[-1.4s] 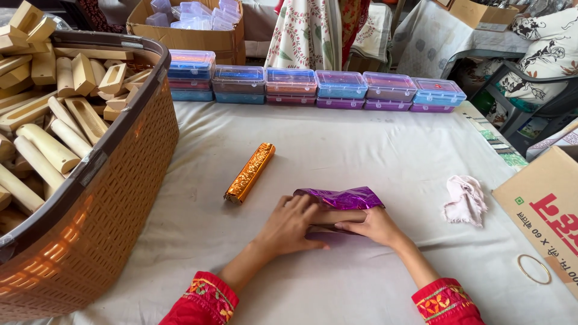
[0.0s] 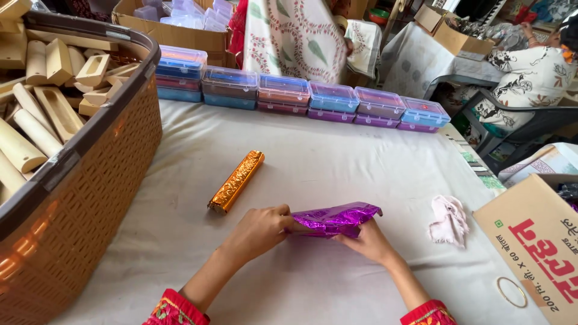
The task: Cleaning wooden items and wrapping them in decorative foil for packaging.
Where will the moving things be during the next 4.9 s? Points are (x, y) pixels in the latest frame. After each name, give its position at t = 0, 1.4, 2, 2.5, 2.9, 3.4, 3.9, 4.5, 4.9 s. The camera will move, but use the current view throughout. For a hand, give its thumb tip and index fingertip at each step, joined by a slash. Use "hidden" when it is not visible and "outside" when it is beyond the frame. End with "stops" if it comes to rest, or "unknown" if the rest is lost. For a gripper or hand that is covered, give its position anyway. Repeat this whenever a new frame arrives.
purple foil sheet: (334, 220) (326, 223) (332, 223) (331, 222) (320, 204) (319, 211) (321, 204) (325, 213) (338, 224)
closed two-part wooden case: (303, 228) (321, 242) (323, 246) (322, 234) stops
left hand: (286, 229)/(290, 225) (283, 224)/(284, 219) (297, 246)/(304, 230) (297, 232)/(297, 222) (287, 214)/(282, 208) (292, 212)/(290, 204) (291, 212)/(291, 198) (291, 212)/(291, 205) (314, 260)/(303, 252)
right hand: (334, 237)/(336, 217) (328, 245)/(330, 223) (332, 237)/(330, 223) (326, 247)/(329, 226) (326, 247)/(324, 226) (329, 242)/(326, 223) (329, 244)/(323, 222) (328, 243)/(324, 222) (329, 241)/(332, 227)

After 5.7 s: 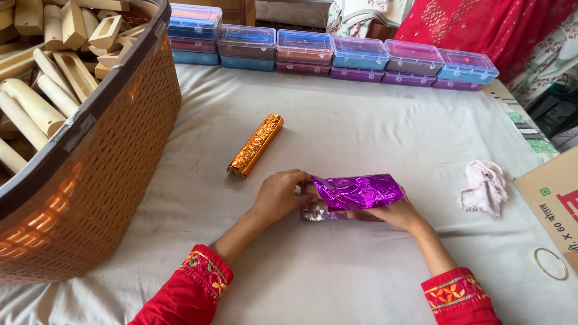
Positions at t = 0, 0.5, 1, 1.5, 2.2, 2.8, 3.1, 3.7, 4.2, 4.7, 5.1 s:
purple foil sheet: (354, 195) (360, 192) (362, 189) (363, 187) (361, 188) (366, 191) (359, 189) (351, 185) (345, 182) stops
left hand: (313, 199)/(312, 182) (322, 198)/(312, 179) (330, 212)/(329, 200) (325, 198)/(325, 192) (324, 196)/(321, 182) (324, 194)/(325, 188) (332, 221)/(344, 216) (326, 201)/(325, 183) (321, 199)/(321, 176) (319, 191)/(308, 175) (316, 187)/(305, 171)
right hand: (361, 204)/(361, 192) (374, 201)/(372, 189) (362, 200)/(361, 193) (355, 208)/(354, 187) (376, 195)/(373, 184) (377, 191)/(377, 182) (375, 189)/(375, 181) (352, 201)/(356, 185) (356, 193)/(361, 178) (362, 191)/(372, 180) (371, 183)/(377, 173)

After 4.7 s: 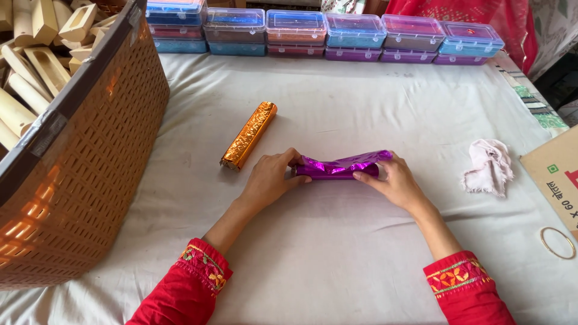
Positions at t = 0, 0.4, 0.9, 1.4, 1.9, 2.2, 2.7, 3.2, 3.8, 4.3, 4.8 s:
purple foil sheet: (338, 168) (336, 165) (334, 170) (333, 169) (325, 173) (330, 173) (329, 178) (325, 176) (327, 174) (326, 173) (309, 149)
left hand: (311, 179)/(299, 163) (308, 175)/(296, 159) (309, 172)/(293, 152) (301, 176)/(308, 164) (304, 178)/(311, 160) (309, 188)/(316, 173) (308, 185)/(323, 167) (308, 184)/(317, 169) (313, 184)/(317, 170) (315, 182)/(316, 166) (303, 169)/(292, 157)
right hand: (356, 176)/(365, 165) (365, 168)/(371, 157) (365, 171)/(368, 165) (361, 165)/(385, 142) (355, 179)/(344, 171) (355, 181)/(344, 170) (358, 178)/(345, 169) (345, 183)/(341, 169) (346, 180)/(341, 165) (343, 182)/(342, 165) (360, 167)/(358, 149)

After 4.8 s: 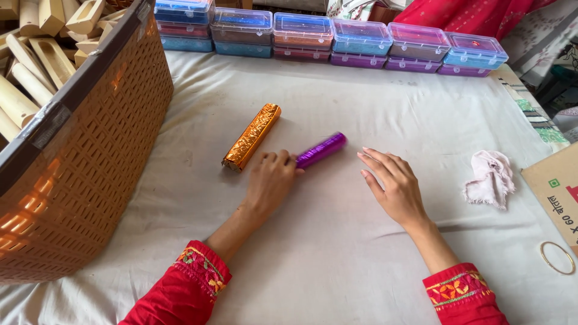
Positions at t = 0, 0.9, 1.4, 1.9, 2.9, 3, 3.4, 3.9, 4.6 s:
purple foil sheet: (315, 153) (270, 137) (271, 140) (268, 135) (265, 139) stops
pale pink cloth rag: (490, 179) (490, 179) (490, 179) (490, 179) (490, 179) (490, 179) (487, 171) (332, 200) (335, 203)
left hand: (305, 172)/(294, 160) (263, 153)/(251, 155) (266, 155)/(254, 131) (261, 158)/(261, 145) (279, 162)/(265, 137) (282, 161)/(270, 137) (294, 162)/(289, 150) (322, 198)/(321, 188) (311, 180)/(312, 178)
right hand: (363, 172)/(361, 154) (358, 177)/(352, 165) (358, 177)/(352, 167) (357, 178)/(351, 168) (364, 176)/(360, 165) (396, 167)/(397, 151) (477, 185)/(481, 173) (340, 193)/(331, 175) (351, 193)/(344, 174)

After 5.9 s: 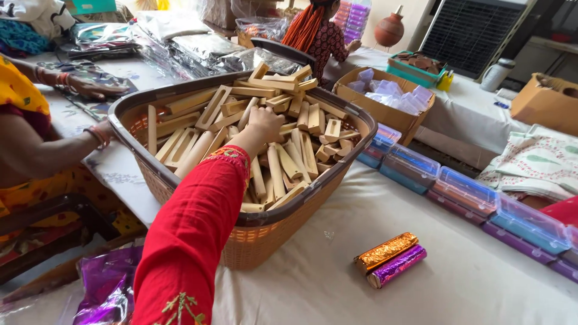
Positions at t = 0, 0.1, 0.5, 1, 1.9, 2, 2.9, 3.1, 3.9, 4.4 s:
grooved wooden piece: (275, 101) (276, 104) (277, 60) (291, 64) outside outside (450, 320) stops
grooved wooden piece: (278, 127) (279, 126) (279, 83) (269, 62) outside outside outside outside outside outside
left hand: (283, 142)/(276, 124) (284, 138)/(277, 121) (271, 66)/(266, 73) (290, 56)/(274, 61) outside outside/(458, 324) outside outside outside outside

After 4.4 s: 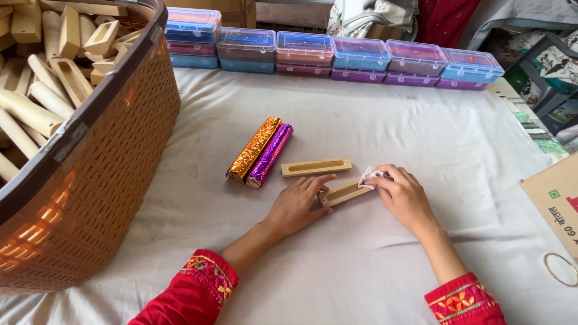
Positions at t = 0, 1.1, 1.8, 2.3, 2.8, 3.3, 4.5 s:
left hand: (330, 211)/(333, 175) (331, 210)/(325, 170) (330, 211)/(329, 173) (331, 210)/(325, 171) stops
right hand: (376, 188)/(367, 184) (375, 186)/(370, 179) (343, 204)/(346, 193) (351, 195)/(349, 186) (352, 197)/(346, 190) (348, 197)/(353, 190) (355, 195)/(351, 187)

